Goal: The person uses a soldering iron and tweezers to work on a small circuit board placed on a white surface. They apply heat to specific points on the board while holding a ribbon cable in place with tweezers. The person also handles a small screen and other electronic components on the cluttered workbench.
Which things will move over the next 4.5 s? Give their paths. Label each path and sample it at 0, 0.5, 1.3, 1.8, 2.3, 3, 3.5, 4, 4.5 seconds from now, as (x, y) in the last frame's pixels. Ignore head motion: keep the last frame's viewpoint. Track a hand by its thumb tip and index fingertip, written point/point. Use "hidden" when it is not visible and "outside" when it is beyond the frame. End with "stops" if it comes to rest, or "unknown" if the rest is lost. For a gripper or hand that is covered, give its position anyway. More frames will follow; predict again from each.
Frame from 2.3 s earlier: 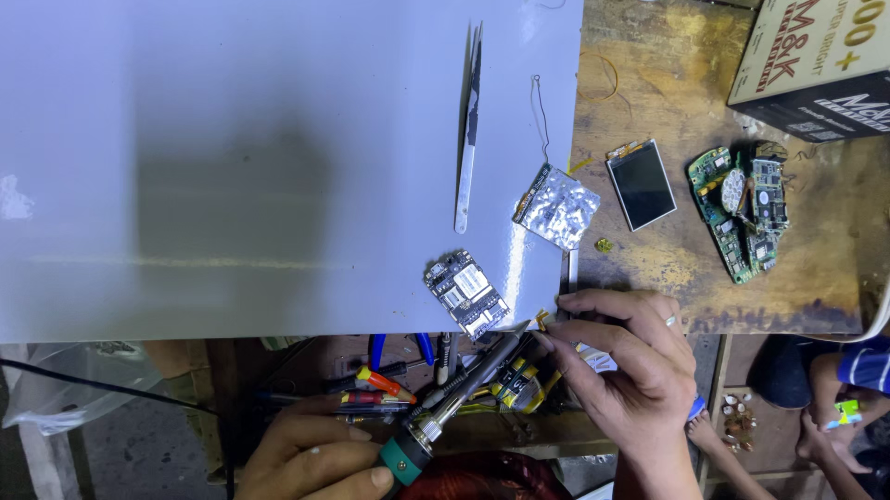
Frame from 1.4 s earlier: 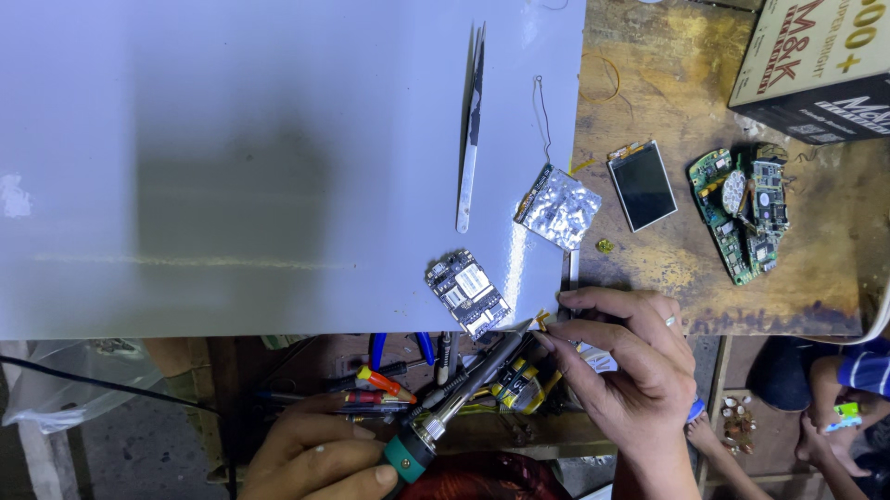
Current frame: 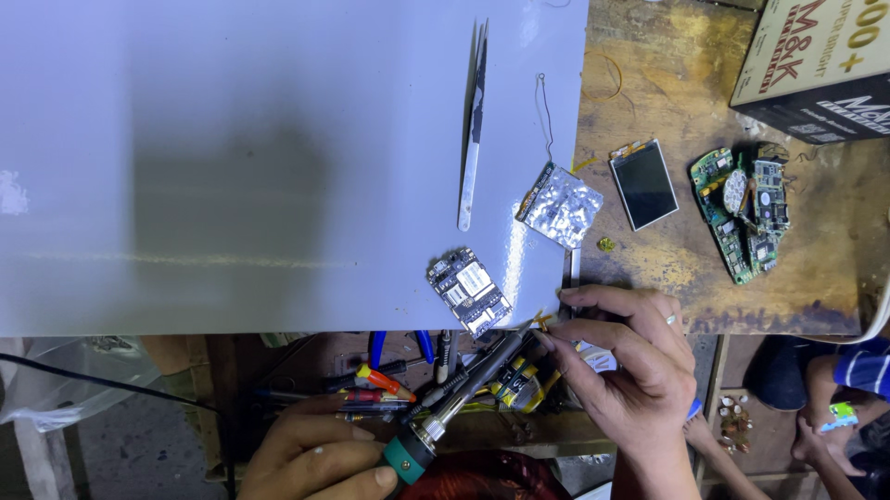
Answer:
green-handled soldering iron: (416, 443) (413, 445) (401, 455) (349, 452) (348, 443) (326, 417) (234, 386) (265, 403) (293, 408)
small circuit board with silver shields: (469, 292) (469, 292) (469, 292) (469, 292) (469, 292) (469, 292) (469, 292) (493, 299) (476, 299)
metal tweezers: (473, 131) (473, 131) (473, 131) (473, 131) (473, 131) (473, 131) (473, 131) (486, 150) (460, 151)
left hand: (394, 475)/(396, 459) (386, 476)/(394, 462) (373, 488)/(378, 471) (310, 472)/(300, 455) (293, 476)/(303, 448) (279, 456)/(277, 419) (166, 449)/(183, 391) (191, 434)/(219, 388) (243, 429)/(253, 393)
right hand: (549, 342)/(564, 325) (551, 341)/(565, 326) (546, 335)/(564, 316) (551, 334)/(565, 315) (534, 345)/(563, 312) (558, 333)/(569, 319) (533, 363)/(565, 281) (493, 350)/(507, 264) (492, 349)/(502, 264)

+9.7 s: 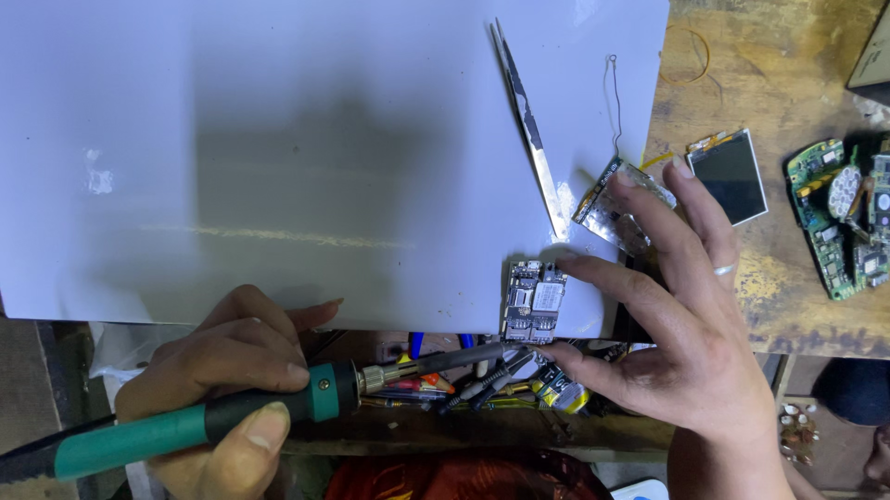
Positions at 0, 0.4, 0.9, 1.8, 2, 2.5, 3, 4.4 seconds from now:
green-handled soldering iron: (331, 390) (332, 391) (339, 386) (342, 388) (341, 384) stops
left hand: (282, 407)/(292, 370) (284, 408)/(290, 375) (291, 400)/(301, 367) (292, 403)/(305, 369) (292, 400)/(303, 366) (293, 404)/(307, 365) stops

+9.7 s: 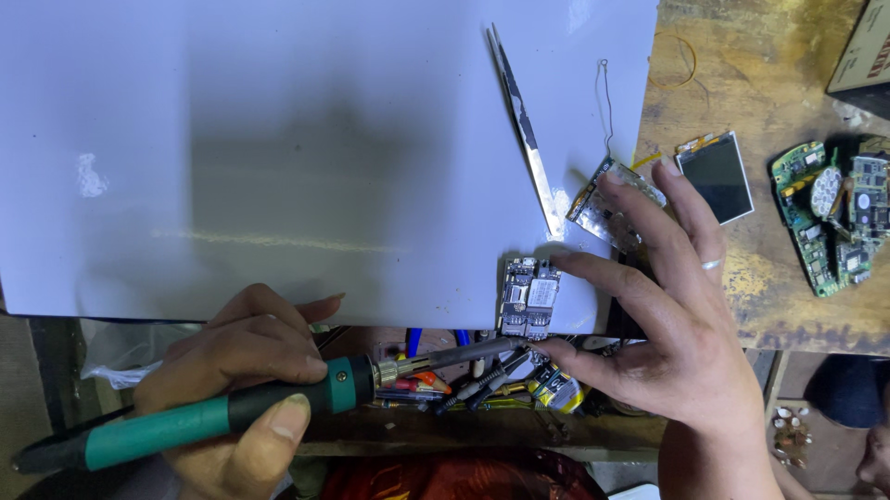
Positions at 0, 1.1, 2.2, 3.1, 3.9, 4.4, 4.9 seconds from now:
left hand: (300, 401)/(310, 364) (288, 407)/(301, 362) (283, 404)/(302, 360) (286, 395)/(303, 354) (284, 391)/(301, 346) (297, 380)/(306, 349) (296, 381)/(303, 348)

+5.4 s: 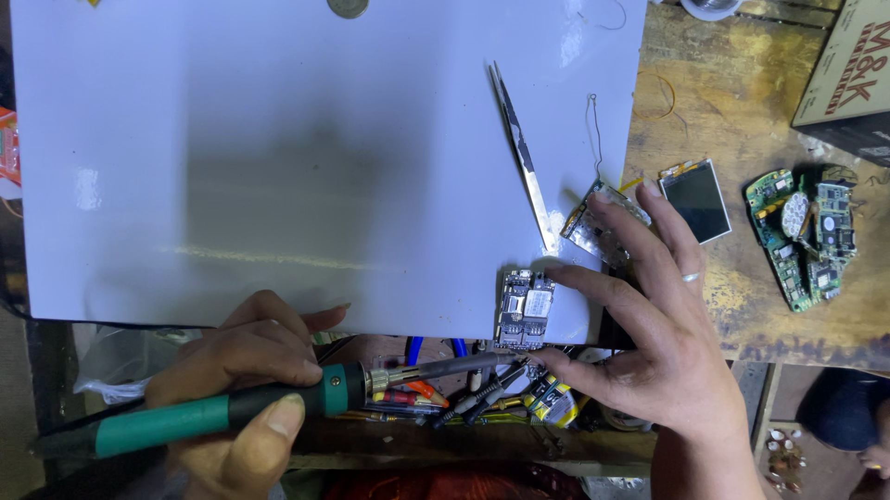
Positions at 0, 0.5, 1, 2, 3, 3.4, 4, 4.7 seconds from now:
left hand: (298, 397)/(305, 367) (293, 406)/(308, 369) (300, 398)/(306, 370) (299, 392)/(302, 368) (301, 381)/(316, 365) (289, 374)/(309, 362) (286, 413)/(299, 377) (292, 407)/(311, 370)

